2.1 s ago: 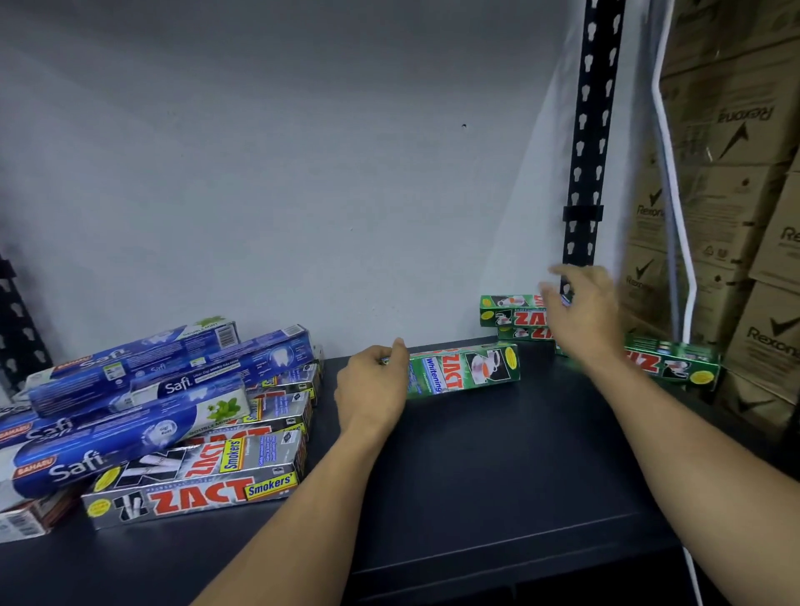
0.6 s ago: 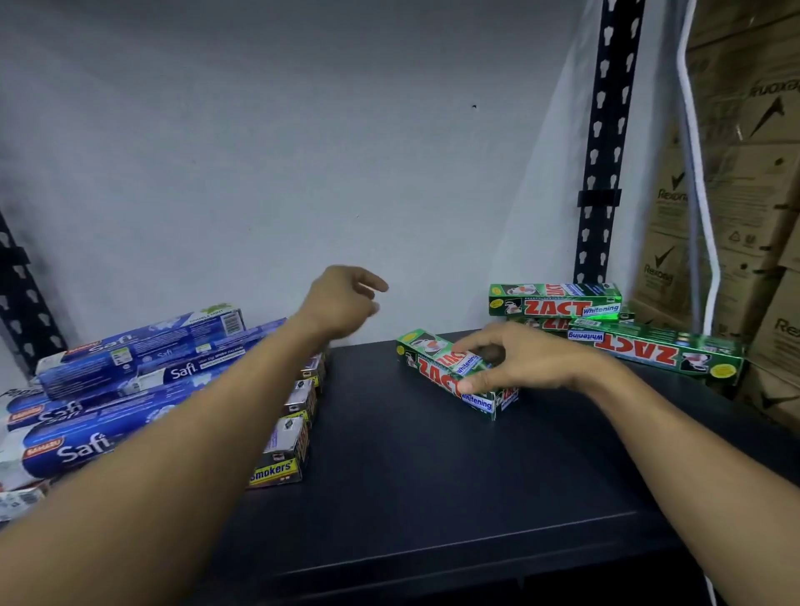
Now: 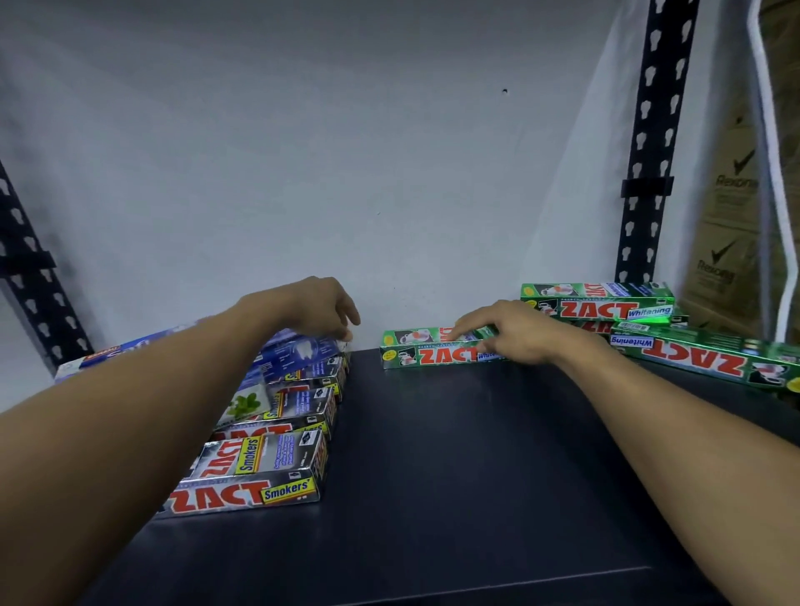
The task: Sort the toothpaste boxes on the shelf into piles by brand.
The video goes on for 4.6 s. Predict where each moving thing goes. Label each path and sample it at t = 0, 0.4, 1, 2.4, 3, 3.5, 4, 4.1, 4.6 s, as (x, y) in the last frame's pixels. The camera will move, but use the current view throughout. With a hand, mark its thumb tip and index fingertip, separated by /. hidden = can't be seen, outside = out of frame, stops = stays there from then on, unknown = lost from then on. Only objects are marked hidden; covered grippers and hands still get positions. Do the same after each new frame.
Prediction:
green Zact Whitening toothpaste box: (445, 349) (441, 349) (434, 349) (429, 343) stops
green Zact Whitening toothpaste box: (598, 302) (598, 302) (598, 302) (584, 301) (509, 300) (441, 366) (440, 378) (436, 379) (432, 378)
left hand: (350, 336)/(357, 322) (373, 353)/(390, 336) (368, 351)/(381, 338) (436, 352)/(470, 322) (436, 342)/(426, 301) (394, 378)/(388, 365) (391, 397)/(384, 381) (385, 399)/(377, 381) (381, 389)/(375, 379)
right hand: (479, 349)/(448, 336) (474, 347)/(461, 326) (472, 348)/(460, 326) (594, 312)/(586, 284) (517, 314)/(506, 283) (471, 380)/(470, 341) (484, 378)/(483, 345) (478, 379)/(479, 345) (472, 378)/(475, 345)

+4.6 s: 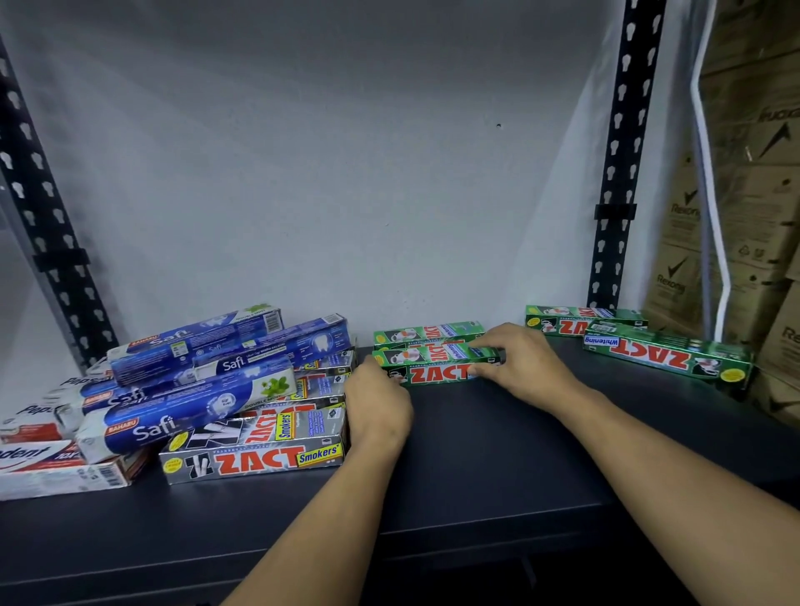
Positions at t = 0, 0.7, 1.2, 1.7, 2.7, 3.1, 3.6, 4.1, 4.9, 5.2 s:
green Zact Whitening toothpaste box: (664, 354) (664, 354) (653, 348) (620, 364) (457, 377) (450, 386) (453, 450) (455, 411) (438, 395) (440, 396)
left hand: (390, 377)/(385, 368) (392, 378)/(387, 368) (430, 406)/(404, 354) (484, 423)/(488, 384) (461, 373)/(458, 358) (447, 373)/(416, 350) (471, 406)/(484, 401) (394, 427)/(410, 384) (355, 397)/(361, 371) (378, 405)/(378, 375)
right hand: (469, 369)/(471, 341) (471, 368)/(472, 341) (648, 361)/(648, 324) (650, 380)/(629, 353) (503, 422)/(502, 383) (488, 458)/(492, 393) (508, 450)/(480, 379) (495, 418)/(494, 371) (475, 402)/(476, 364) (474, 402)/(476, 363)

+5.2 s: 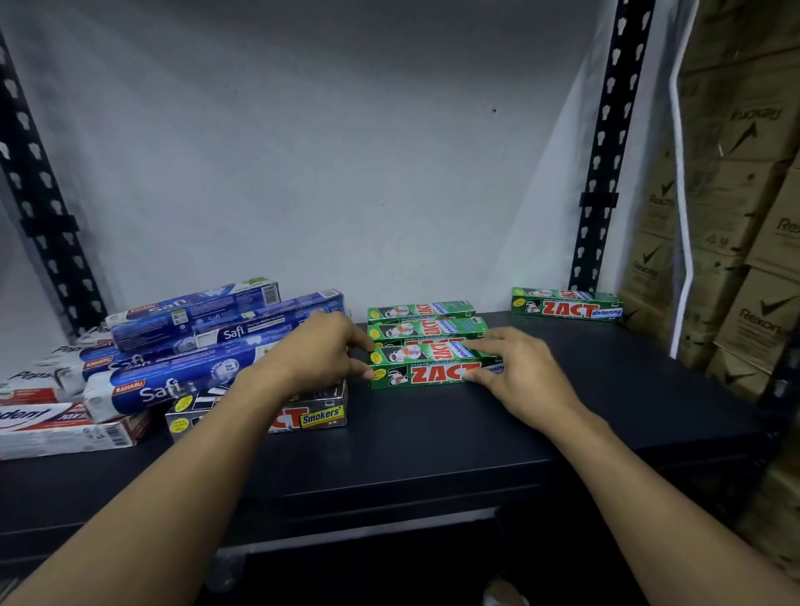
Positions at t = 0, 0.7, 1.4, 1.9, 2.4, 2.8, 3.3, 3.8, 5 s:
green Zact Whitening toothpaste box: (566, 304) (566, 304) (566, 304) (566, 304) (566, 300) (562, 313) (559, 316) (449, 378) (444, 394)
left hand: (375, 373)/(375, 346) (346, 325)/(360, 309) (369, 341)/(376, 328) (367, 312)/(378, 301) (387, 313)/(394, 311) (407, 356)/(404, 342) (393, 363)/(399, 341) (375, 401)/(371, 361) (342, 410)/(324, 377)
right hand: (466, 371)/(468, 336) (505, 308)/(500, 299) (483, 329)/(475, 323) (480, 313)/(474, 306) (547, 300)/(537, 280) (575, 333)/(566, 308) (580, 343)/(587, 319) (486, 400)/(485, 371) (503, 394)/(489, 379)

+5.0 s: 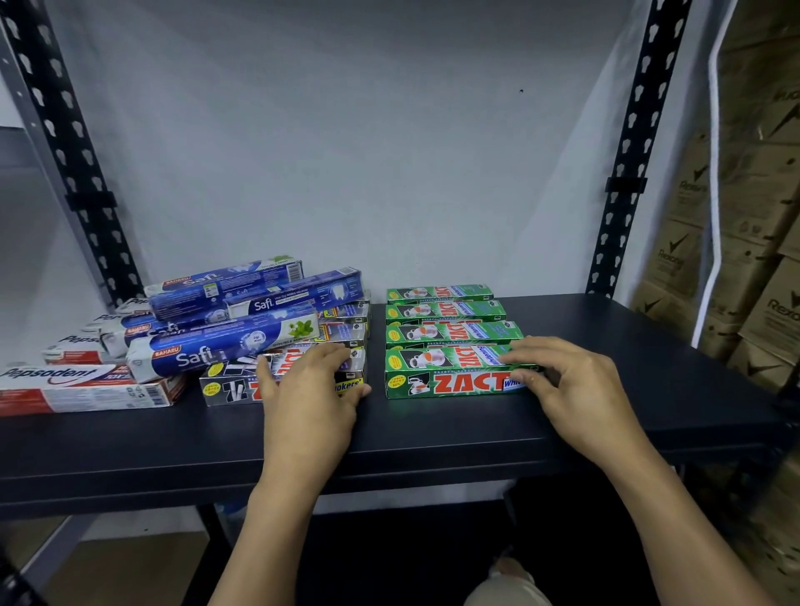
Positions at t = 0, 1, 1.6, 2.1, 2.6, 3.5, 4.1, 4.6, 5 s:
blue Safi toothpaste box: (225, 344) (220, 339) (231, 342) (240, 283) (296, 239) (416, 276) (580, 290) (571, 306) (565, 303)
left hand: (363, 382)/(346, 351) (256, 350)/(251, 326) (189, 366)/(184, 334) (211, 329)/(192, 289) (332, 284)/(339, 256) (415, 261)/(427, 242) (455, 275)/(462, 273) (450, 286)/(455, 289) (524, 295)/(517, 269)
right hand: (518, 374)/(506, 358) (423, 347)/(413, 321) (295, 335)/(276, 301) (287, 238)/(267, 196) (355, 277)/(353, 226) (486, 294)/(484, 220) (598, 329)/(606, 285) (603, 327)/(590, 295) (584, 311)/(581, 288)

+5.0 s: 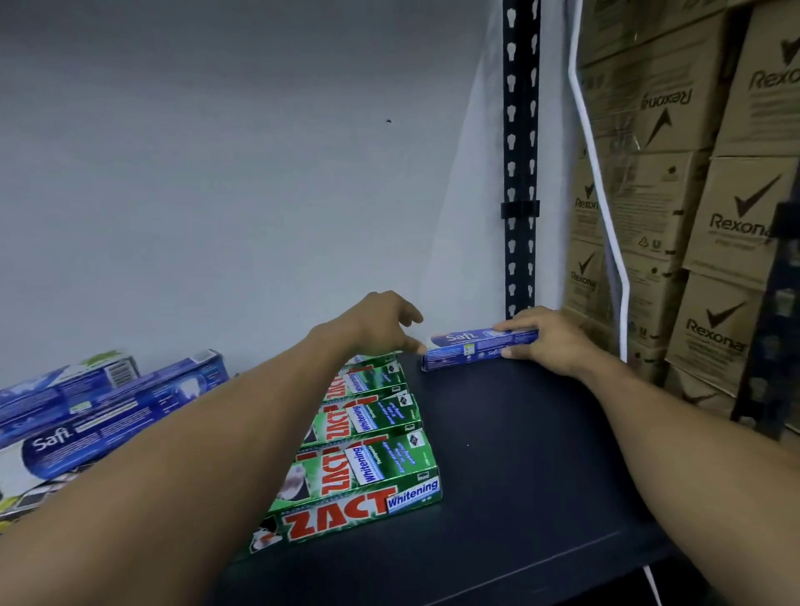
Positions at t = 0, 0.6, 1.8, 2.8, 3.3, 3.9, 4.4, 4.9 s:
blue Safi toothpaste box: (106, 422) (106, 422) (106, 422) (114, 415) (92, 394) (167, 373) (259, 428) (355, 359)
left hand: (426, 352)/(419, 319) (436, 352)/(431, 327) (385, 344)/(388, 320) outside/(13, 431) outside (155, 343)/(143, 331) (241, 392)/(255, 352) (339, 355)/(294, 267)
right hand: (501, 356)/(495, 329) (506, 345)/(502, 319) (489, 340)/(483, 304) (182, 387)/(168, 346) (157, 370)/(147, 337) (200, 423)/(137, 397) (339, 378)/(291, 298) (322, 417)/(354, 316)

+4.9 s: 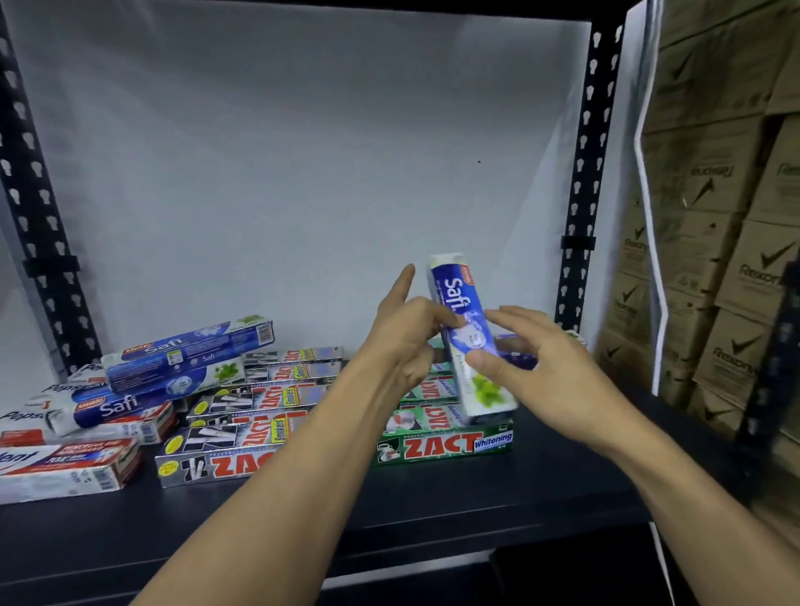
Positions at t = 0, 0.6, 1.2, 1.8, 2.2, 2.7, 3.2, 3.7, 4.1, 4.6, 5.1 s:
blue Safi toothpaste box: (470, 335) (546, 331) (549, 374) (550, 368) (548, 366) (541, 365) stops
blue Safi toothpaste box: (189, 351) (189, 351) (189, 351) (189, 351) (189, 351) (189, 351) (189, 351) (199, 348) (207, 350) (264, 336) (431, 350)
left hand: (460, 331)/(421, 268) (529, 326)/(503, 304) (445, 368)/(452, 365) (506, 372)/(499, 360) (501, 369)/(496, 356) (476, 370)/(477, 351) (351, 353)/(356, 335) (128, 374)/(107, 348) (119, 376)/(121, 356) (155, 365)/(146, 333) (278, 417)/(276, 413)
right hand: (474, 359)/(479, 305) (559, 367)/(560, 317) (567, 379)/(541, 350) (583, 370)/(583, 349) (580, 369)/(580, 353) (580, 369)/(577, 352) (474, 348)/(467, 321) (246, 354)/(231, 314) (244, 349)/(223, 319) (284, 357)/(277, 313) (454, 375)/(438, 326)

